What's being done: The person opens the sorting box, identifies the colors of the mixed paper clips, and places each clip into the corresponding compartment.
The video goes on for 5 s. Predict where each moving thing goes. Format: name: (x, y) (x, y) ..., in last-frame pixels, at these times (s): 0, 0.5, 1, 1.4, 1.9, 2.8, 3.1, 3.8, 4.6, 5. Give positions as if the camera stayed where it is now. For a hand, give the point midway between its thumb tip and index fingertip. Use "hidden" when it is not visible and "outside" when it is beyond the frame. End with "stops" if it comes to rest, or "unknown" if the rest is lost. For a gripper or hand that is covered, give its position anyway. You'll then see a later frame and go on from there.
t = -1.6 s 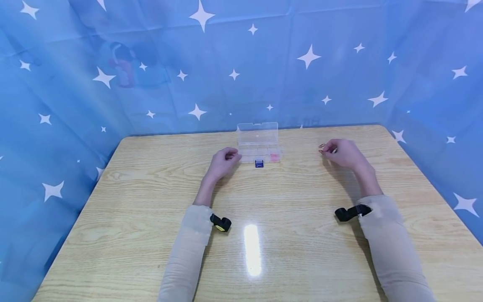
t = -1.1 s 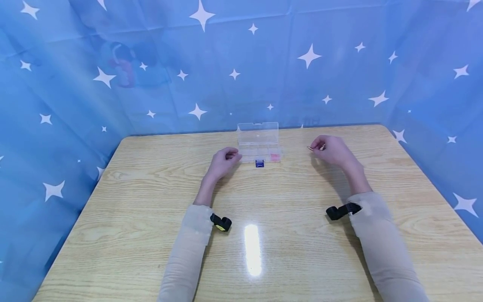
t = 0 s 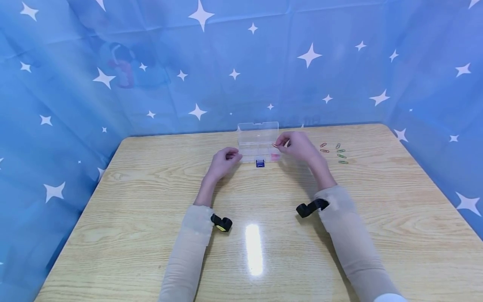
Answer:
red paper clip: (275, 146) (265, 149) (265, 155) stops
right hand: (284, 147) (274, 150) (272, 152) (275, 149) (286, 148) (308, 146) (316, 146) (330, 150) (333, 152) (329, 149)

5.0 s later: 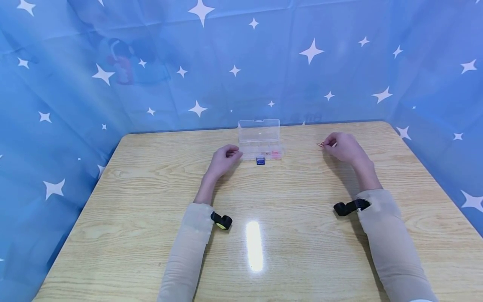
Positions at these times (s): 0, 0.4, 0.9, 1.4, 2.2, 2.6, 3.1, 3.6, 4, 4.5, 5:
red paper clip: (320, 145) (313, 143) (299, 143) (284, 143) (267, 147) (265, 150) (264, 154) stops
right hand: (330, 147) (323, 145) (310, 145) (295, 145) (278, 149) (275, 150) (276, 150) (281, 146) (294, 143) (312, 140) (326, 141)

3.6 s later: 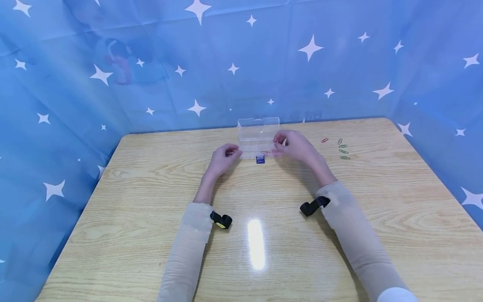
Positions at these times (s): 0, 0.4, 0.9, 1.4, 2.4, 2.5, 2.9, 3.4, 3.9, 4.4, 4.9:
red paper clip: (325, 140) (325, 140) (325, 140) (325, 140) (321, 143) (321, 143) (315, 140) (303, 137) (288, 140) (274, 142) (265, 147)
right hand: (280, 144) (294, 141) (312, 138) (326, 139) (330, 145) (330, 145) (325, 141) (313, 139) (296, 140) (283, 144) (275, 147)

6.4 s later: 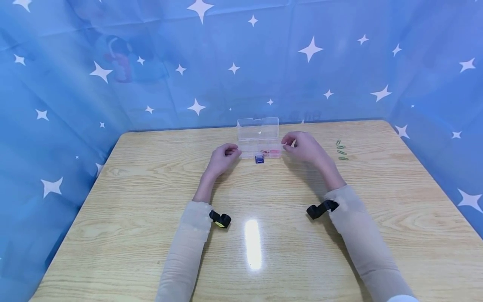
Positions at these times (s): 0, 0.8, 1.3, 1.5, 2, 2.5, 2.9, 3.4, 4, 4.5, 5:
green paper clip: (343, 159) hidden hidden hidden hidden (344, 158) (343, 157) (338, 150) (321, 142) (304, 140) (288, 138)
right hand: (289, 146) (318, 142) (334, 145) (339, 146) (348, 154) (353, 159) (353, 159) (347, 150) (331, 143) (313, 141) (298, 138)

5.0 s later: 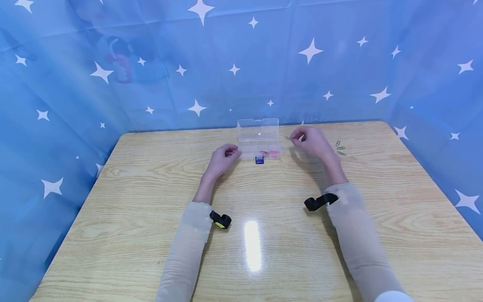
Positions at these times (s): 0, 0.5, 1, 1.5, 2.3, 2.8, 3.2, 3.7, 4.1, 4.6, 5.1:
green paper clip: (288, 138) (277, 138) (275, 145) stops
right hand: (298, 139) (287, 140) (284, 142) (285, 141) (304, 141) (317, 142) (327, 141) (341, 142) (348, 147) (350, 152) (349, 151)

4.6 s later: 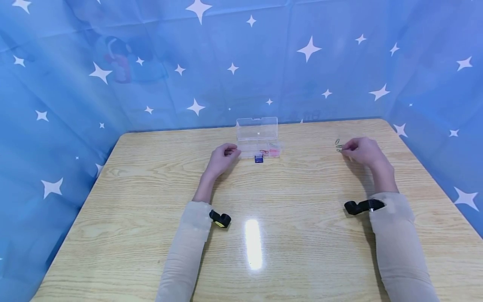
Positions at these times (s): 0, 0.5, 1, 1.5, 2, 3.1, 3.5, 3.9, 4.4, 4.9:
green paper clip: (341, 151) (340, 148) (333, 144) (315, 140) (296, 138) (272, 141) (274, 144) stops
right hand: (349, 151) (348, 149) (340, 144) (324, 141) (306, 139) (281, 141) (281, 141) (283, 140) (297, 141) (310, 140)

